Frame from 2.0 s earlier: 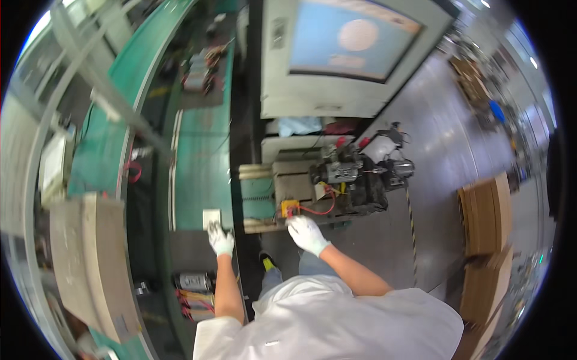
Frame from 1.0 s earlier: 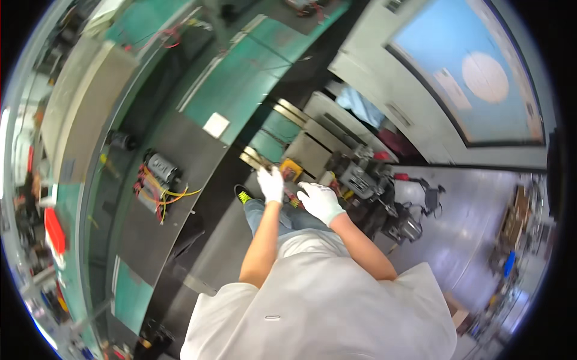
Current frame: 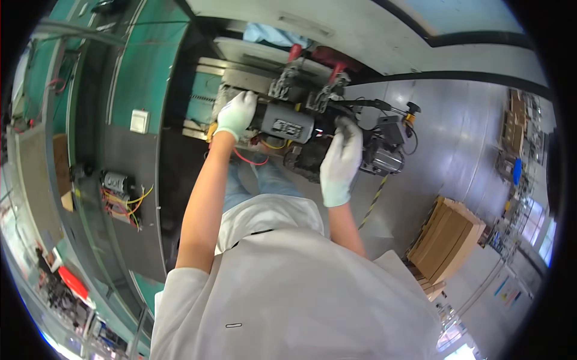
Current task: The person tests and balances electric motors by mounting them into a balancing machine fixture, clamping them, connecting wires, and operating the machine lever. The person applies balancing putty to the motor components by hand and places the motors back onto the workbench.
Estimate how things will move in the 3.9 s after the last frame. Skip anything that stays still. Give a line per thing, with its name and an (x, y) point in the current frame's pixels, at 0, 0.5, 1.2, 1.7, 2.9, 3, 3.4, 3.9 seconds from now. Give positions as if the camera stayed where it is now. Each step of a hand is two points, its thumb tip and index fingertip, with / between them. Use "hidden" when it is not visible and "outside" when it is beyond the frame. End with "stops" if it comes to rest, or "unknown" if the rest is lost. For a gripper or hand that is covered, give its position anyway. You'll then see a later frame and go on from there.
gray cylindrical motor with wires: (287, 122) (286, 130) (186, 122) (79, 115) stops
gray cylindrical motor with wires: (115, 182) (115, 182) (115, 182) (115, 182) (161, 176) (194, 170) (289, 126) (302, 116)
dark lump of balancing putty: (343, 123) (314, 130) (268, 142) (156, 170) hidden hidden hidden hidden
left hand: (250, 96)/(246, 94) (286, 130)/(282, 115) (188, 134)/(186, 117) (89, 115)/(79, 110) (140, 177)/(133, 171) (168, 169)/(160, 159) (259, 117)/(248, 106) (287, 142)/(290, 142)
right hand: (339, 130)/(341, 119) (324, 136)/(328, 136) (268, 144)/(265, 139) (154, 171)/(155, 170) (205, 172)/(202, 181) (241, 175)/(236, 181) (331, 139)/(333, 139) (376, 78)/(361, 64)

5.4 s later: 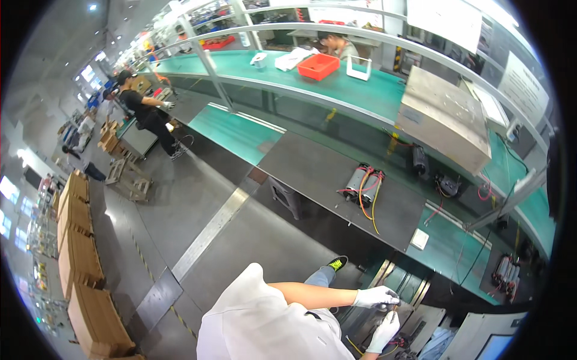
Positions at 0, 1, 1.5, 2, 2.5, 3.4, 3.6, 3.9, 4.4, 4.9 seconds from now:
left hand: (397, 305)/(394, 309) (392, 300)/(390, 299) (378, 307)/(370, 308) (388, 301)/(389, 299) (382, 303)/(387, 303) (416, 257)/(416, 255) (404, 254)/(401, 255) (364, 248)/(361, 248) (371, 251)/(369, 252) (355, 239)/(351, 239)
right hand: (390, 314)/(386, 315) (394, 310)/(394, 309) (389, 314)/(388, 316) (392, 310)/(391, 312) (389, 308)/(389, 312) (366, 354)/(369, 352) (373, 351)/(374, 353) (368, 341)/(366, 344) (353, 344)/(352, 348) (317, 330)/(316, 327)

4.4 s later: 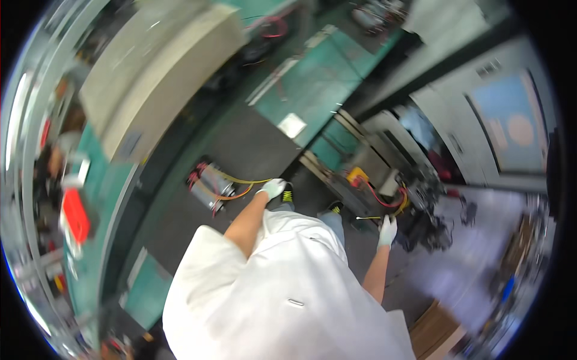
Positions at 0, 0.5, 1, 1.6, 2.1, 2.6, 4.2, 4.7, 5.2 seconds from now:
dark lump of balancing putty: hidden hidden hidden hidden hidden hidden (355, 266) (386, 264) (382, 264)
left hand: (281, 183)/(280, 183) (264, 199)/(263, 200) (271, 186)/(271, 186) (275, 184)/(275, 179) (280, 165)/(277, 164) (284, 142)/(275, 125) (286, 144)/(276, 134) (396, 167)/(392, 149) (395, 171)/(396, 159)
right hand: (384, 214)/(387, 211) (360, 236)/(355, 236) (359, 231)/(356, 230) (353, 240)/(350, 239) (355, 249)/(350, 246) (374, 256)/(369, 254) (358, 262)/(358, 259) (391, 259)/(385, 258) (385, 260)/(380, 259)

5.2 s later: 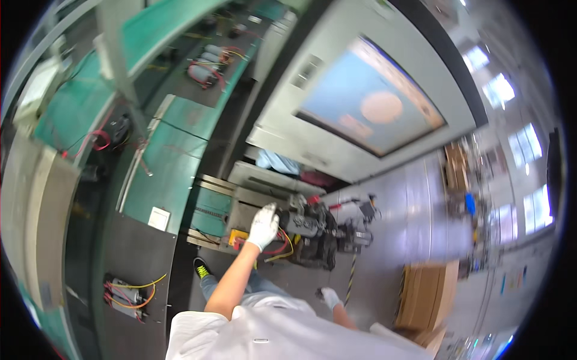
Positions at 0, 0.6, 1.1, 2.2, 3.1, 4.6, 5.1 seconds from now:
black machine lever handle: hidden (362, 245) (360, 246) (384, 241) (385, 244) (361, 245) (383, 245)
dark lump of balancing putty: (320, 293) (316, 291) hidden hidden hidden (359, 262) (368, 259)
left hand: (277, 217)/(274, 204) (266, 206)/(259, 205) (255, 203)/(257, 204) (241, 207)/(244, 209) (234, 214)/(236, 216) (243, 203)/(243, 207) (239, 213)/(239, 217)
right hand: (321, 289)/(316, 290) (321, 287)/(315, 286) (362, 256)/(356, 253) (396, 245)/(391, 247) (398, 250)/(390, 249) (365, 264)/(360, 261) (392, 249)/(390, 243)

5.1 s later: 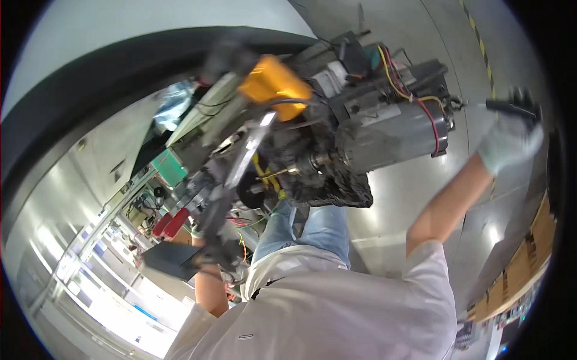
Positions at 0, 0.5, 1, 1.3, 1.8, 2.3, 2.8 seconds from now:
black machine lever handle: (510, 108) (485, 110) stops
dark lump of balancing putty: (487, 127) (504, 122) hidden hidden hidden hidden (451, 195)
left hand: (199, 206)/(208, 201) (211, 189)/(225, 175) (211, 196)/(210, 190) (265, 214)/(268, 209) (265, 214)/(270, 212) (360, 210)/(364, 197) (332, 198)/(329, 194)
right hand: (534, 125)/(529, 101) (528, 141)/(518, 114) (391, 240)/(388, 237) (379, 233)/(377, 227) (388, 228)/(388, 224) (433, 202)/(432, 198) (458, 192)/(454, 187)

